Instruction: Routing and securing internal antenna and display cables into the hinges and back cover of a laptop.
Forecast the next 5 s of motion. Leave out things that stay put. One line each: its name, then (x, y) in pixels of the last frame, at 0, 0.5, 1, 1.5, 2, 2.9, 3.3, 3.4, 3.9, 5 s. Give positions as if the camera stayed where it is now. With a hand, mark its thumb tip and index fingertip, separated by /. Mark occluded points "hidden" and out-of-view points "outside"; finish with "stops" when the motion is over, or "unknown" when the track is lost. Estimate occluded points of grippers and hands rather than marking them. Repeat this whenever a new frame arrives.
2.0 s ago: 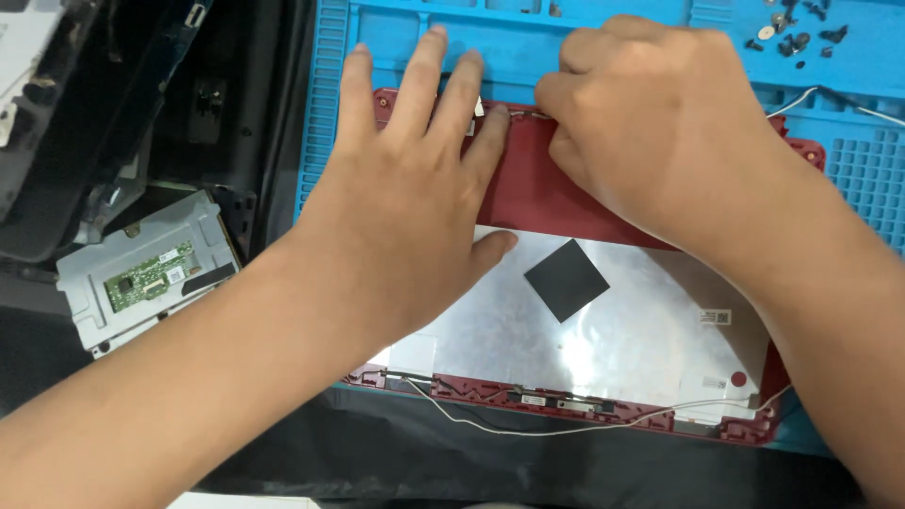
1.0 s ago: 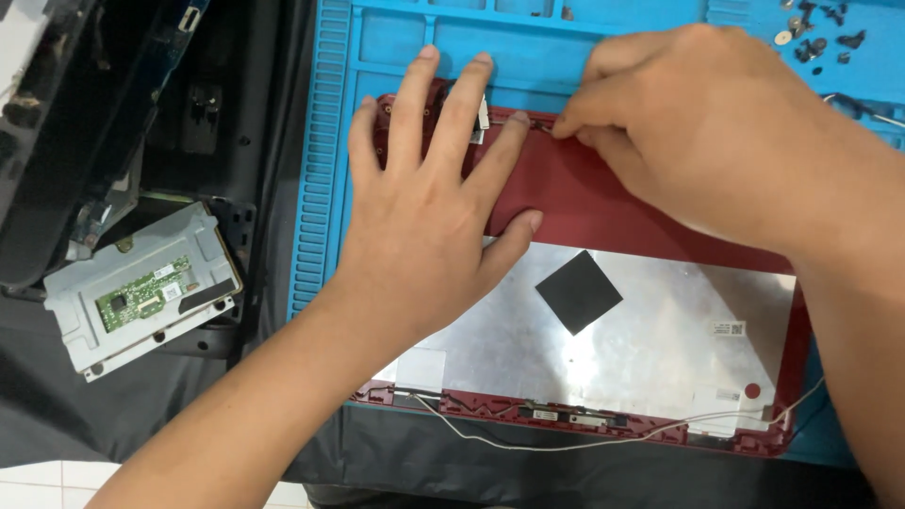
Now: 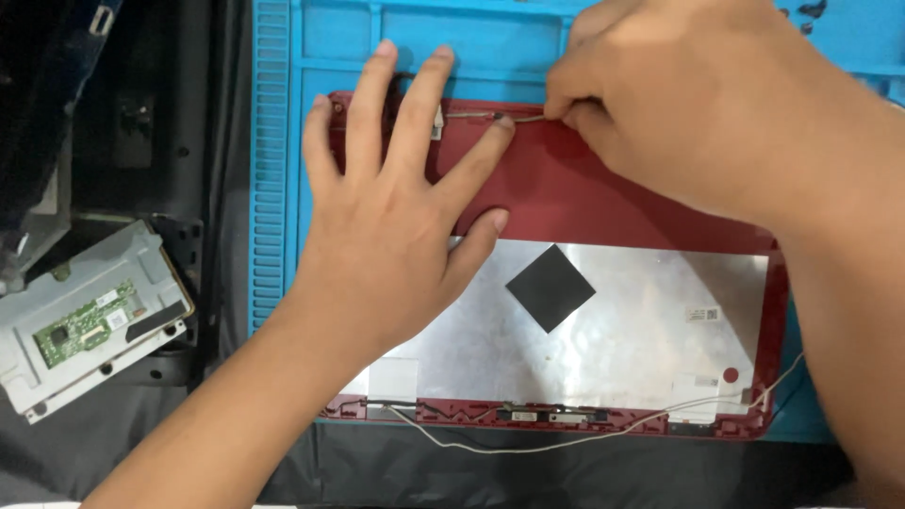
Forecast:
gray display cable: (523, 119) (514, 120) (529, 123) (533, 131) (521, 129) (520, 128) (533, 134) (534, 136) (535, 127) (549, 126)
left hand: (497, 219)/(503, 129) (505, 230)/(509, 129) (547, 245)/(531, 131) (547, 250)/(531, 136) (552, 258)/(539, 138) (553, 260)/(537, 136) (555, 262)/(547, 148) (553, 258)/(538, 154) (499, 207)/(489, 112) (524, 245)/(538, 149)
right hand: (583, 113)/(572, 105) (606, 113)/(581, 107) (600, 110)/(568, 113) (590, 118)/(569, 116) (588, 108)/(567, 106) (603, 130)/(602, 129) (614, 138)/(592, 131) (611, 137)/(592, 130) (591, 137)/(589, 125) (640, 149)/(637, 110)

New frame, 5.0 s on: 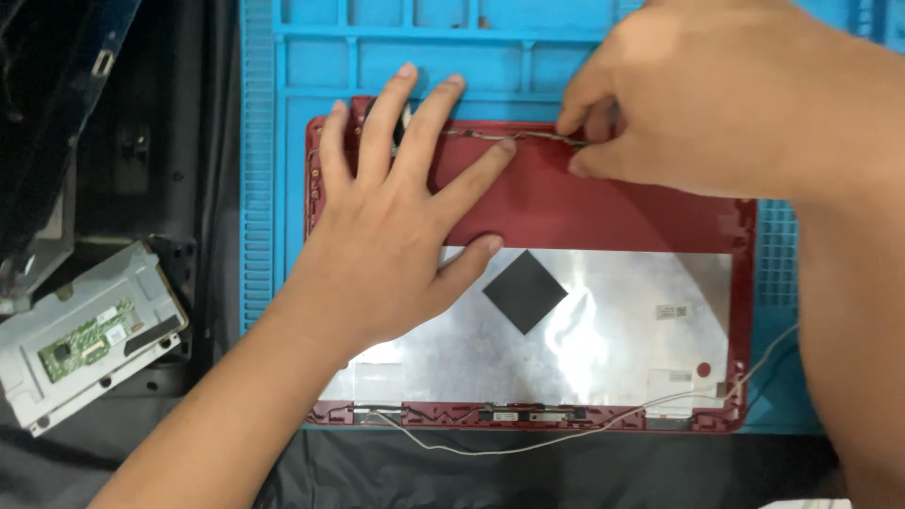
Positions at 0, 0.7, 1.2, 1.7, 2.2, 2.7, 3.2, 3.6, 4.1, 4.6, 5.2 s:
gray display cable: (520, 134) (512, 120) (496, 126) stops
thin white antenna cable: (703, 394) (703, 394) (703, 394) (737, 371) (600, 403) (582, 402) (597, 398) (590, 403) (470, 403) (462, 397) (513, 366)
left hand: (498, 244)/(503, 154) (508, 241)/(511, 144) (512, 248)/(511, 154) (514, 249)/(528, 174) (516, 307)/(507, 277) (476, 295)/(454, 265) (459, 285)/(442, 259) (449, 291)/(442, 244) (441, 295)/(433, 249) (388, 397)/(444, 235) (376, 396)/(447, 237)
right hand: (600, 149)/(595, 114) (618, 152)/(611, 126) outside (847, 124)/(887, 46) (630, 418)/(618, 365) (619, 433)/(598, 395) (619, 421)/(589, 388) (571, 389)/(527, 358) (433, 417)/(396, 404) (426, 404)/(400, 391) (437, 398)/(406, 388)

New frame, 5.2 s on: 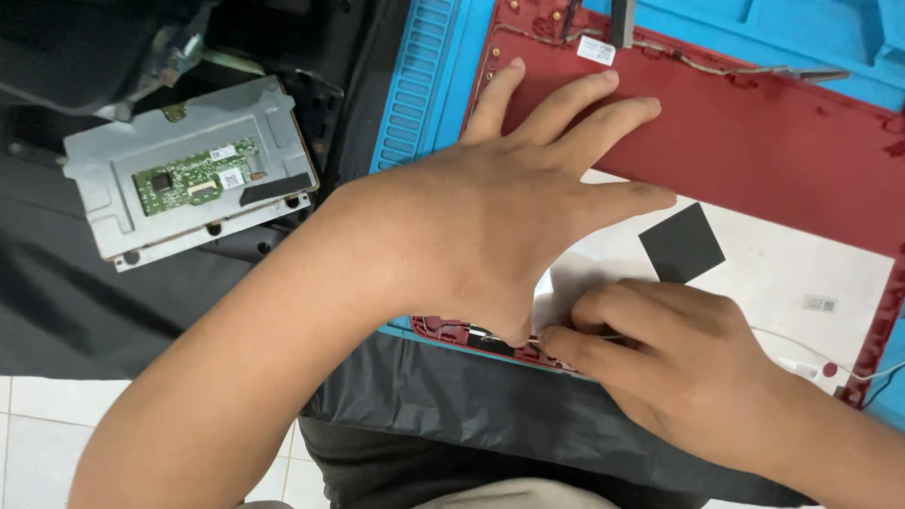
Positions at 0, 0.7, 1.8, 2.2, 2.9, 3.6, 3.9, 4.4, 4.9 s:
thin white antenna cable: (608, 336) (756, 339) (778, 329) (804, 331) (804, 330) (797, 328) stops
left hand: (506, 335)/(674, 192) (511, 351)/(663, 199) (544, 357)/(660, 198) (560, 359)/(667, 198) (571, 366)/(673, 200) (559, 355)/(666, 200) (554, 360)/(664, 202) (555, 362)/(665, 204) (572, 368)/(664, 199)
right hand: (574, 357)/(553, 339) (575, 368)/(556, 353) (588, 369)/(578, 352) (619, 367)/(602, 351) (613, 363)/(595, 348) (608, 371)/(592, 350) (604, 379)/(594, 362) (609, 364)/(593, 343) (615, 366)/(599, 348)

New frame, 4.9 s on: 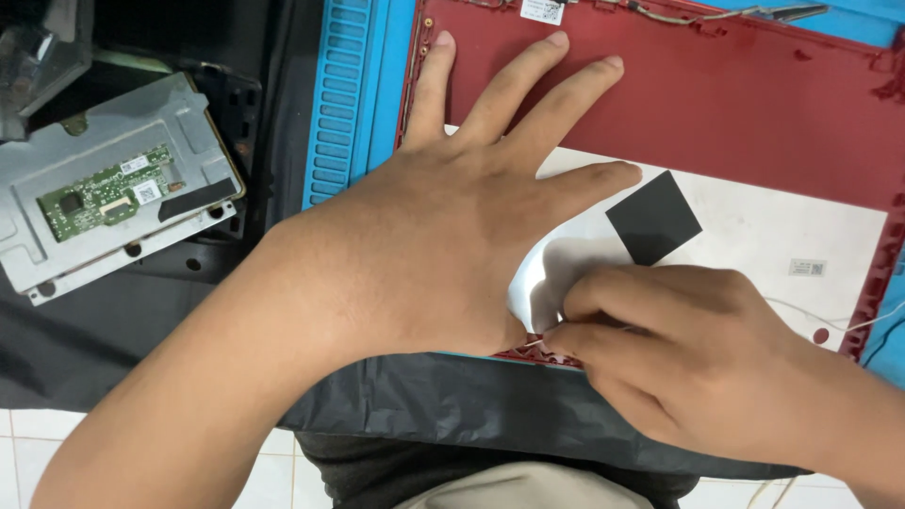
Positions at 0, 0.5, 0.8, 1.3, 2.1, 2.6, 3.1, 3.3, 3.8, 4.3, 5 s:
thin white antenna cable: (785, 303) (776, 304) (781, 304) (778, 326) (800, 320) (793, 315) (781, 315) (777, 319) (773, 321) (772, 322) (785, 341)
left hand: (538, 361)/(624, 171) (533, 351)/(621, 172) (534, 359)/(616, 173) (528, 325)/(630, 170) (543, 344)/(635, 205) (535, 343)/(636, 208) (518, 326)/(630, 209) (520, 330)/(627, 208) (519, 326)/(624, 209) (519, 335)/(628, 207) (521, 349)/(627, 210)
right hand: (584, 356)/(564, 339) (580, 367)/(566, 355) (581, 373)/(567, 349) (621, 408)/(576, 351) (599, 363)/(588, 343) (604, 382)/(587, 359) (590, 395)/(574, 369) (579, 392)/(571, 366) (577, 386)/(569, 360) (576, 399)/(570, 370) (577, 398)/(567, 368)

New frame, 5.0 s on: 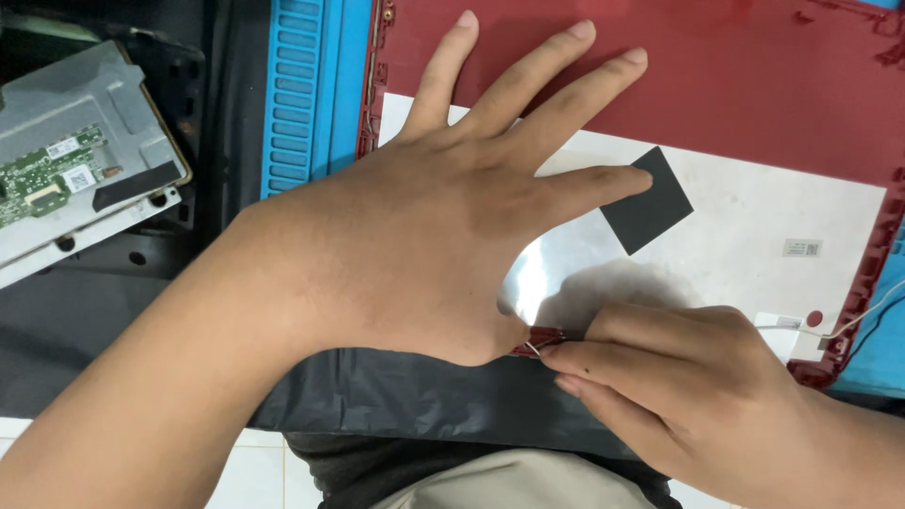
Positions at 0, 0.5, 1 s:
left hand: (508, 337)/(622, 186) (500, 331)/(616, 183) (529, 334)/(617, 177)
right hand: (568, 387)/(557, 356) (557, 396)/(554, 373) (573, 365)/(566, 342)

